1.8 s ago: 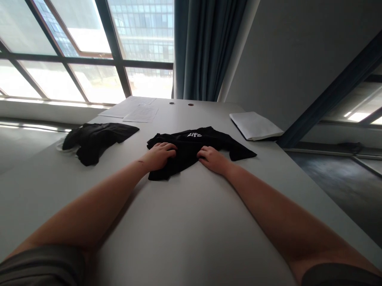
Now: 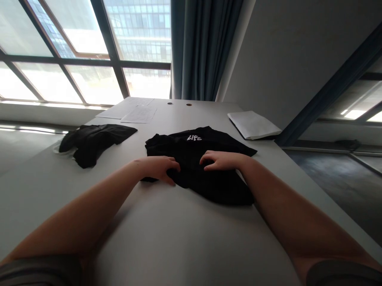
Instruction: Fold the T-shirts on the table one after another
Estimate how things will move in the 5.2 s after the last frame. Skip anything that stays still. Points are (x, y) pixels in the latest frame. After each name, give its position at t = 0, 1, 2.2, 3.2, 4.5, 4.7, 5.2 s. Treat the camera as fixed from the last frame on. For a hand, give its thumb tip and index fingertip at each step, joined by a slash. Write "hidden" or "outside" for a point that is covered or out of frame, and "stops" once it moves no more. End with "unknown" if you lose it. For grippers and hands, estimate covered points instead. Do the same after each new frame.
black T-shirt with white lettering: (194, 163) (185, 169) (185, 184) (190, 185) (191, 203) (193, 200) (194, 198)
left hand: (173, 181)/(179, 174) (173, 162)/(177, 153) (167, 156)/(170, 148) (141, 243)/(143, 237) (165, 152)/(166, 144) (165, 149)/(163, 143) (158, 147)/(158, 144)
right hand: (205, 169)/(200, 165) (193, 182)/(195, 184) (208, 193)/(198, 197) (242, 224)/(246, 221) (218, 158)/(221, 149) (222, 151)/(226, 144) (223, 144)/(230, 139)

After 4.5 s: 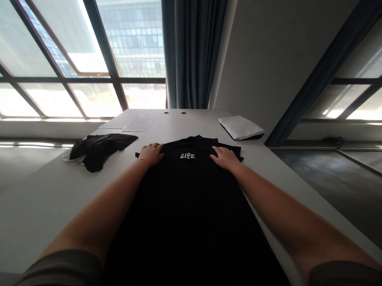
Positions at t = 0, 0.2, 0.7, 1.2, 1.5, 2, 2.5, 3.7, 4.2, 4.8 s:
black T-shirt with white lettering: (190, 199) (191, 197) (192, 194) (193, 195) (193, 196) (194, 192) (194, 195) (190, 195) (191, 194) (199, 192)
left hand: (164, 155)/(164, 148) (164, 152)/(162, 147) (158, 151)/(157, 148) (167, 152)/(167, 147) (169, 155)/(166, 153) (183, 164)/(186, 158) (172, 150)/(177, 150) (151, 151)/(147, 148) (187, 151)/(186, 146) (196, 141)/(193, 137)
right hand: (211, 157)/(213, 150) (214, 151)/(218, 146) (215, 146)/(221, 141) (208, 152)/(207, 145) (208, 152)/(207, 146) unknown

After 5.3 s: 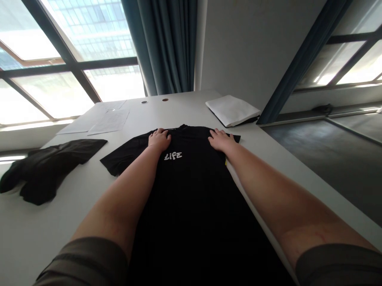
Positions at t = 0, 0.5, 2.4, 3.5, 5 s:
black T-shirt with white lettering: (189, 196) (188, 196) (181, 203) stops
left hand: (170, 135)/(169, 133) (164, 136)/(158, 131) (115, 156)/(114, 144) (156, 176)/(156, 160) (147, 167)/(142, 155)
right hand: (209, 136)/(211, 130) (209, 136)/(214, 130) (208, 136)/(212, 131) (208, 137)/(211, 131) (225, 138)/(228, 138)

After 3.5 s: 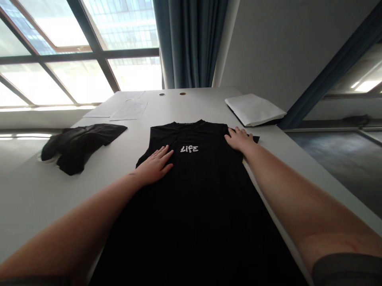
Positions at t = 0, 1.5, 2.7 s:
left hand: (172, 165)/(173, 150) (164, 155)/(159, 144) (164, 155)/(160, 144)
right hand: (225, 134)/(229, 129) (244, 137)/(247, 137) (209, 144)/(210, 134)

